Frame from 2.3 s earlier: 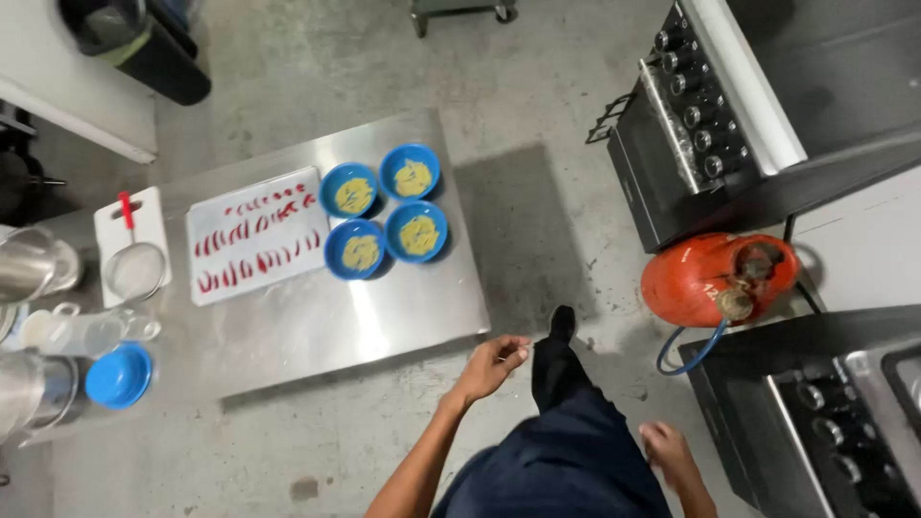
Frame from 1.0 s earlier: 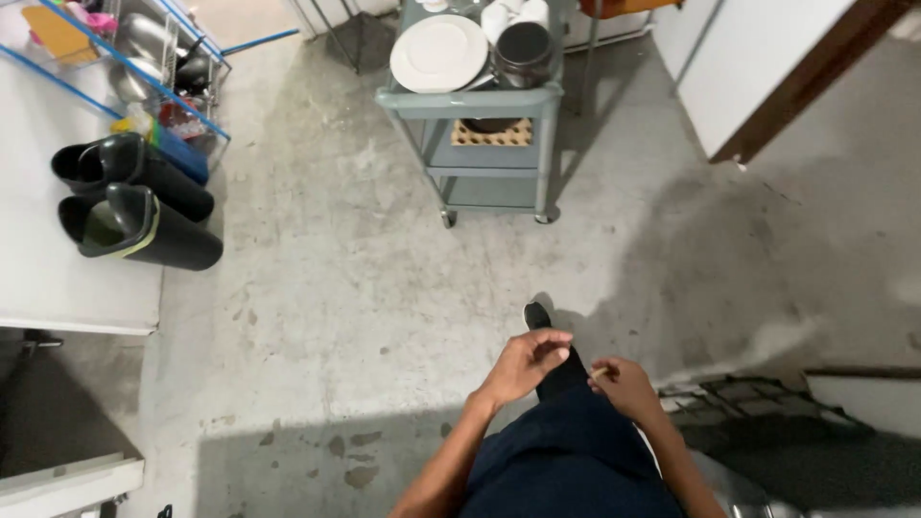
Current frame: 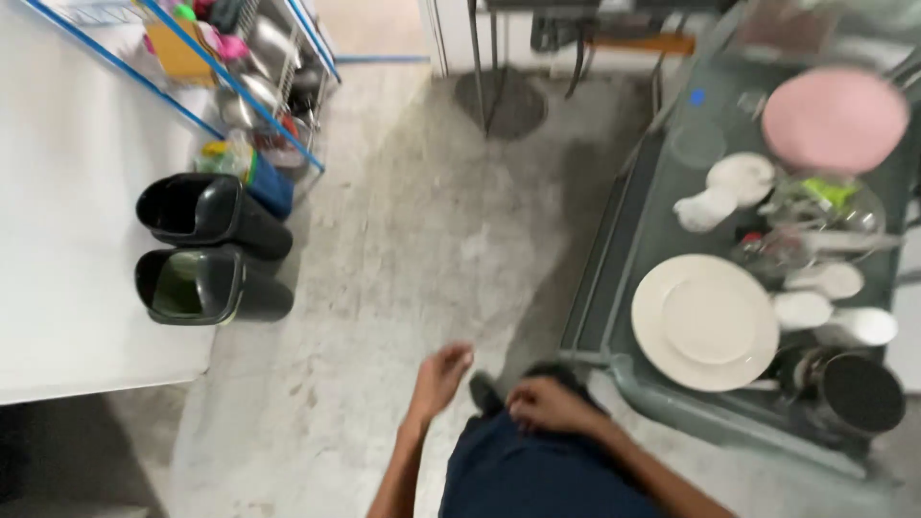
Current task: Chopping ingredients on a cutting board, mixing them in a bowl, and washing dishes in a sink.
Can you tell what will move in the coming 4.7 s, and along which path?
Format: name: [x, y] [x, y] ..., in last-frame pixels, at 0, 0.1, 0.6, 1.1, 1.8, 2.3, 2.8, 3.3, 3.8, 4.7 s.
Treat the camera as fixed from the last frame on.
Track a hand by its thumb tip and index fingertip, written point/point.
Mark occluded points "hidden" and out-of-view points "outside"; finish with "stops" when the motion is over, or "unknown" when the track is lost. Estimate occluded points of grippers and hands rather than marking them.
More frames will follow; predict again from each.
left hand: [468, 359]/[467, 350] [456, 300]/[458, 291] [490, 118]/[492, 116] outside outside outside outside outside outside outside
right hand: [510, 413]/[507, 415] [508, 355]/[505, 357] [519, 93]/[516, 102] outside/[542, 2] outside outside outside outside outside outside

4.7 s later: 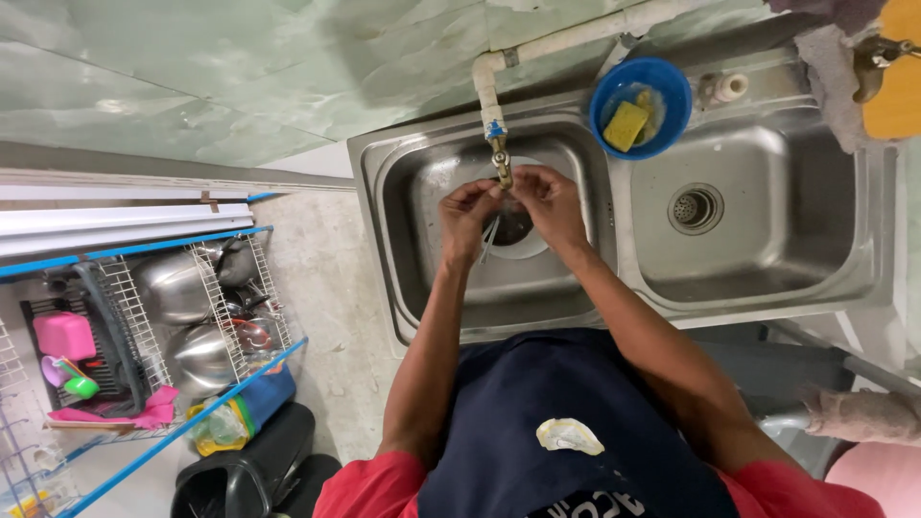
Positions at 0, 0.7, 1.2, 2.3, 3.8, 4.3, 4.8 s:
left hand: [493, 190]/[494, 183] [500, 207]/[498, 198] [495, 199]/[496, 192] [481, 280]/[483, 277] outside outside outside
right hand: [515, 183]/[512, 173] [517, 205]/[520, 189] [516, 189]/[519, 174] [499, 165]/[515, 138] unknown

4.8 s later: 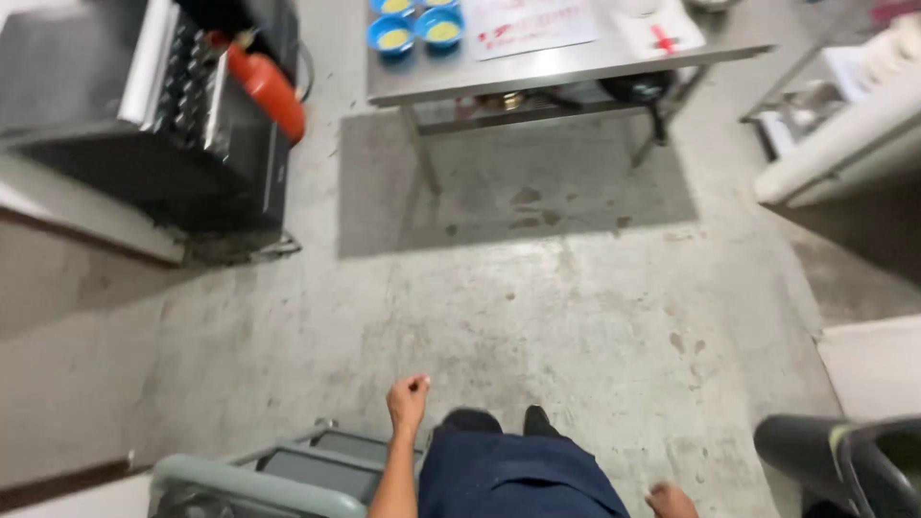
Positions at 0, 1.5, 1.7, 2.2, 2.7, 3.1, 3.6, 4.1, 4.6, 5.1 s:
left hand: [428, 387]/[424, 387] [244, 25]/[248, 32] outside outside outside outside outside stops
right hand: [634, 479]/[639, 475] outside outside outside outside outside outside outside stops

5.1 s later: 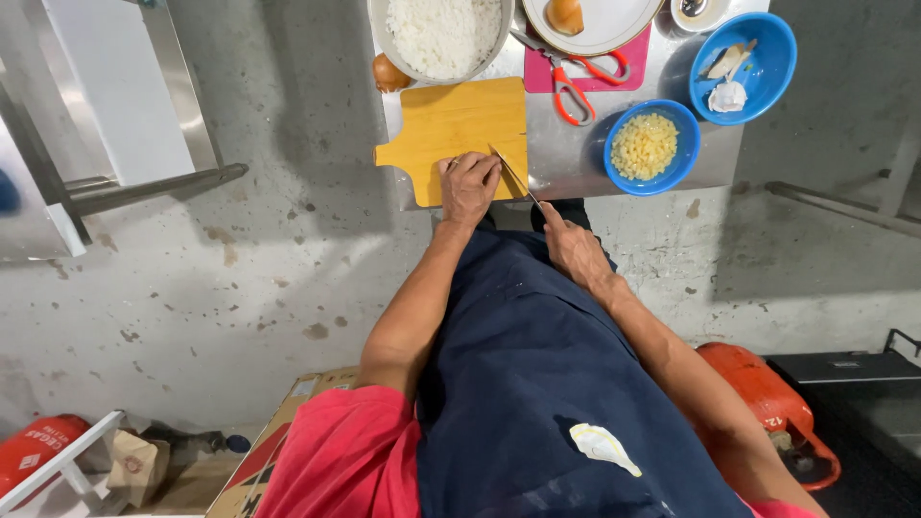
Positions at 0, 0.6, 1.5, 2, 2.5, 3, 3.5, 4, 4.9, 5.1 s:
orange-handled kitchen knife: [527, 190] [533, 196] [523, 187] [533, 199] [530, 199] [531, 201] [531, 201] [530, 202] [555, 198] [545, 201]
right hand: [548, 226]/[544, 198] [553, 232]/[552, 208] [546, 225]/[543, 198] [552, 237]/[551, 215] [550, 236]/[548, 214] [550, 238]/[550, 220] [548, 238]/[549, 217] [547, 236]/[546, 217] [568, 235]/[569, 233] [566, 226]/[562, 219]

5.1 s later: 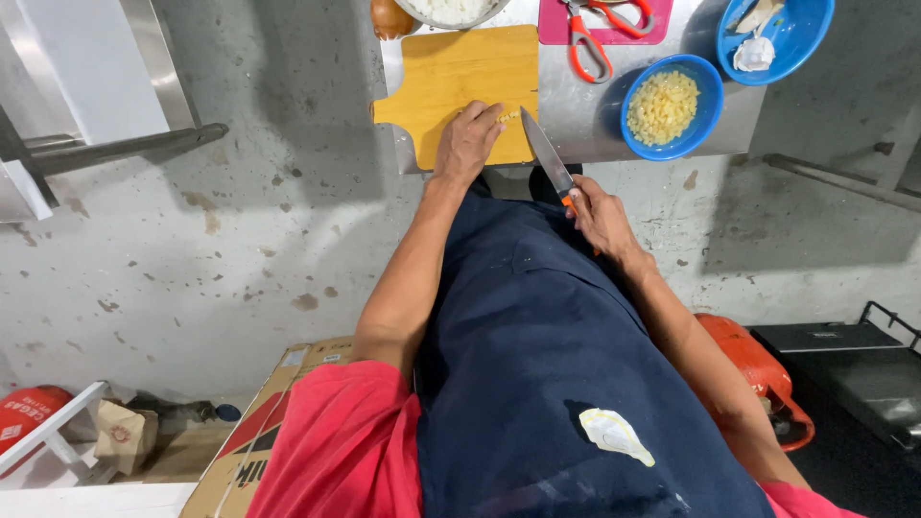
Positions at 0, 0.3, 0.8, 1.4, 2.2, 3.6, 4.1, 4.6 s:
orange-handled kitchen knife: [550, 164] [541, 163] [563, 161] [707, 169] [697, 158] [501, 109] stops
small piece of ginger: [507, 118] [509, 121] [530, 114] hidden hidden hidden hidden hidden
left hand: [502, 126]/[500, 106] [504, 125]/[507, 113] [529, 117]/[533, 106] [651, 97]/[665, 85] [555, 85]/[555, 72] [416, 144]/[415, 130] [531, 147]/[526, 133] [624, 130]/[608, 98]
right hand: [573, 191]/[569, 183] [567, 183]/[560, 171] [593, 187]/[586, 169] [721, 212]/[719, 195] [711, 200]/[716, 179] [568, 164]/[574, 140] [710, 132]/[721, 113] [678, 126]/[666, 108]

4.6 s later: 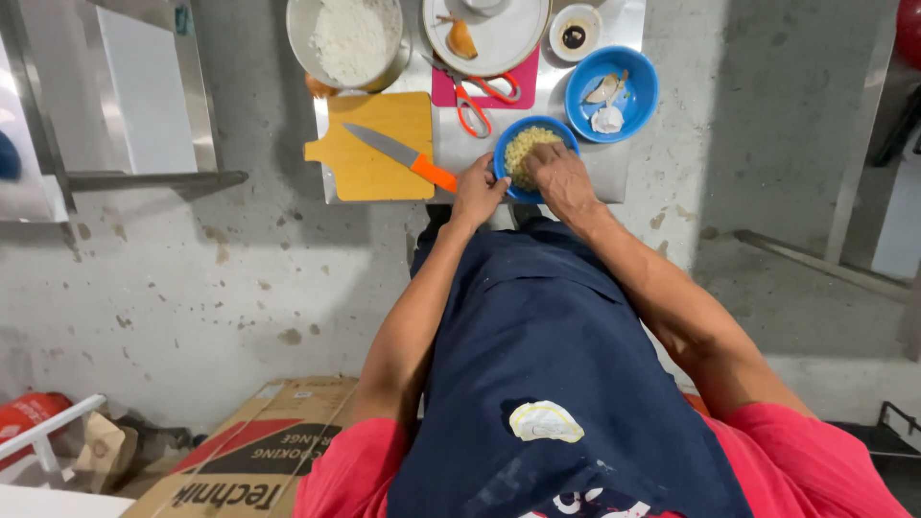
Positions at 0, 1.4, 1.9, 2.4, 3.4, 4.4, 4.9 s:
right hand: [540, 177]/[529, 163] [528, 174]/[519, 152] [510, 168]/[507, 156] [516, 183]/[508, 144] [535, 175]/[525, 160] [520, 176]/[515, 148] [523, 171]/[519, 152]

